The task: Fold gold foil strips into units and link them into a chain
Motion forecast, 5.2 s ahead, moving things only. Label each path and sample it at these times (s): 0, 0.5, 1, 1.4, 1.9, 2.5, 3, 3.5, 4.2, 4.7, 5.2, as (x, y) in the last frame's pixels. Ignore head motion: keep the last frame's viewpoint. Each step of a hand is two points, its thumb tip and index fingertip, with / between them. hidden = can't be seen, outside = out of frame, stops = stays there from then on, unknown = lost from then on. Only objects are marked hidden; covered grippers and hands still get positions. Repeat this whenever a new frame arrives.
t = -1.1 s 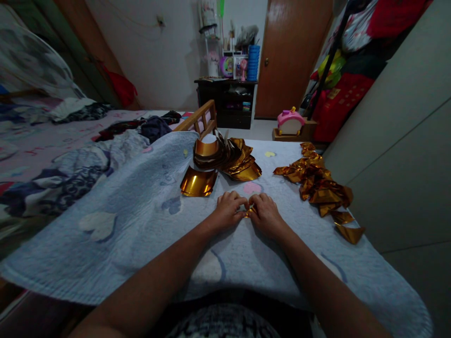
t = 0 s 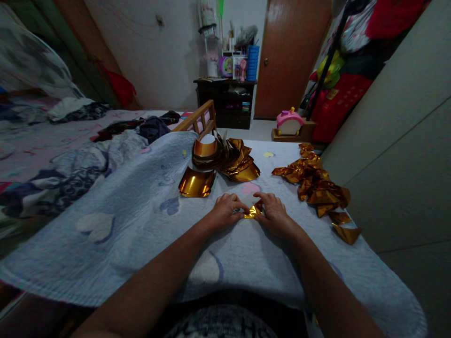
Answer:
gold foil sheet with white backing: (252, 212) (254, 209) (252, 206) (250, 200) (249, 197) (247, 197) (247, 218) (247, 209) (250, 206) (249, 208) (245, 206)
left hand: (244, 216)/(249, 214) (245, 218)/(249, 214) (243, 214)/(247, 208) (247, 211)/(246, 190) (254, 210)/(251, 199) (258, 213)/(252, 215) (248, 198)/(244, 199) (240, 197)/(234, 198) (240, 206)/(245, 205) (240, 210)/(246, 211) (238, 207)/(244, 210)
right hand: (256, 215)/(253, 197) (264, 202)/(261, 196) (259, 204)/(261, 199) (258, 200)/(259, 195) (253, 195)/(248, 200) (251, 195)/(251, 200) (247, 208)/(250, 213) (260, 194)/(255, 207) (257, 200)/(260, 202) (261, 204)/(260, 205) (252, 215)/(246, 213)

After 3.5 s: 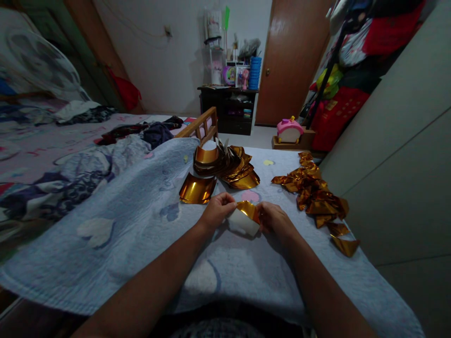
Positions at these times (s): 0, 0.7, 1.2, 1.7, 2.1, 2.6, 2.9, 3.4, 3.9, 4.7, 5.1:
left hand: (240, 205)/(234, 206) (239, 214)/(244, 213) (239, 218)/(246, 219) (237, 215)/(243, 218) (235, 214)/(243, 217) (231, 218)/(244, 217) (230, 220)/(244, 218) (236, 223)/(243, 218) (237, 216)/(243, 219) stops
right hand: (260, 202)/(255, 215) (257, 209)/(259, 210) (261, 213)/(260, 213) (251, 223)/(245, 221) (243, 230)/(242, 223) (247, 227)/(243, 224) (246, 225)/(243, 223) (247, 222)/(245, 222) (241, 226)/(242, 227) (243, 220)/(244, 222) (244, 218)/(244, 221)

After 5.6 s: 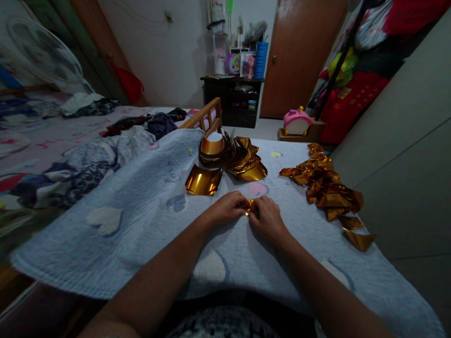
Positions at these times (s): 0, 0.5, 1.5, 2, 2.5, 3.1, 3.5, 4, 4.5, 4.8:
gold foil sheet with white backing: (249, 207) (249, 208) (249, 210) (253, 209) (257, 209) (260, 206) (256, 219) (255, 203) (254, 205) (257, 209)
left hand: (245, 213)/(249, 210) (245, 213)/(250, 211) (245, 212)/(250, 210) (243, 212)/(249, 210) (247, 212)/(250, 210) (250, 212)/(252, 210) (260, 215)/(256, 196) (254, 199)/(250, 194) (251, 194)/(250, 195) (255, 203)/(252, 194)
right hand: (251, 210)/(251, 210) (251, 211)/(249, 210) (253, 214)/(248, 205) (262, 213)/(257, 203) (266, 204)/(266, 203) (268, 196)/(270, 197) (258, 204)/(260, 201) (265, 202)/(265, 189) (263, 216)/(258, 196) (262, 198)/(266, 189)

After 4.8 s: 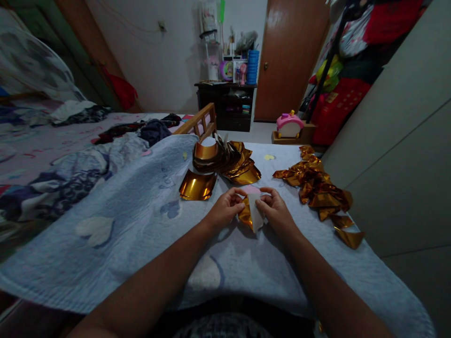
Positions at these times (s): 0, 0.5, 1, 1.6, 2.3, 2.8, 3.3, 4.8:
gold foil sheet with white backing: (251, 212) (251, 218) (248, 217) (243, 221) (242, 229) (247, 206) (251, 200) (250, 203)
left hand: (248, 206)/(246, 197) (245, 214)/(251, 207) (247, 210)/(249, 202) (250, 211)/(248, 200) (251, 208)/(251, 210) (238, 196)/(240, 195) (248, 219)/(251, 213) (248, 212)/(248, 215)
right hand: (255, 201)/(259, 192) (257, 203)/(254, 199) (255, 202)/(257, 205) (250, 212)/(249, 214) (246, 222)/(243, 222) (256, 205)/(258, 197) (255, 202)/(257, 203) (251, 213)/(252, 217)

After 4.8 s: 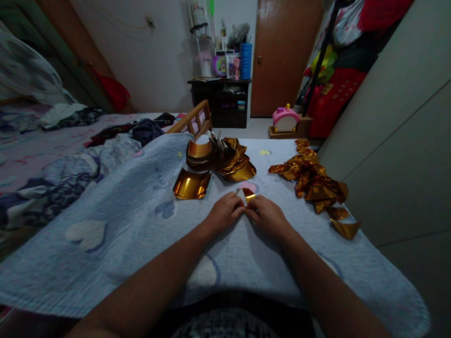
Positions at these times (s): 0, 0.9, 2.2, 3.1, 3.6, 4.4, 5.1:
left hand: (244, 209)/(244, 211) (245, 209)/(243, 212) (243, 209)/(240, 213) (243, 209)/(240, 207) (239, 209)/(240, 207) (240, 210)/(240, 209) (234, 202)/(239, 197)
right hand: (247, 209)/(248, 213) (254, 207)/(250, 210) (249, 210)/(250, 209) (245, 209)/(246, 204) (250, 211)/(242, 198) (256, 218)/(246, 221) (254, 217)/(251, 214)

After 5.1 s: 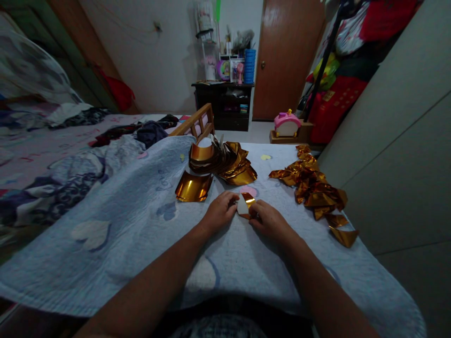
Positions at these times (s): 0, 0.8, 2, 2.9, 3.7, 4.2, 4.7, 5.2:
left hand: (235, 206)/(240, 201) (232, 203)/(235, 195) (234, 207)/(240, 209) (229, 213)/(238, 211) (234, 210)/(237, 212) (235, 210)/(236, 211) (236, 208)/(236, 207) (231, 212)/(232, 212)
right hand: (254, 221)/(251, 218) (260, 221)/(256, 221) (253, 224)/(254, 213) (254, 216)/(252, 217) (253, 214)/(249, 217) (253, 216)/(251, 217) (252, 209)/(251, 215) (255, 217)/(252, 217)

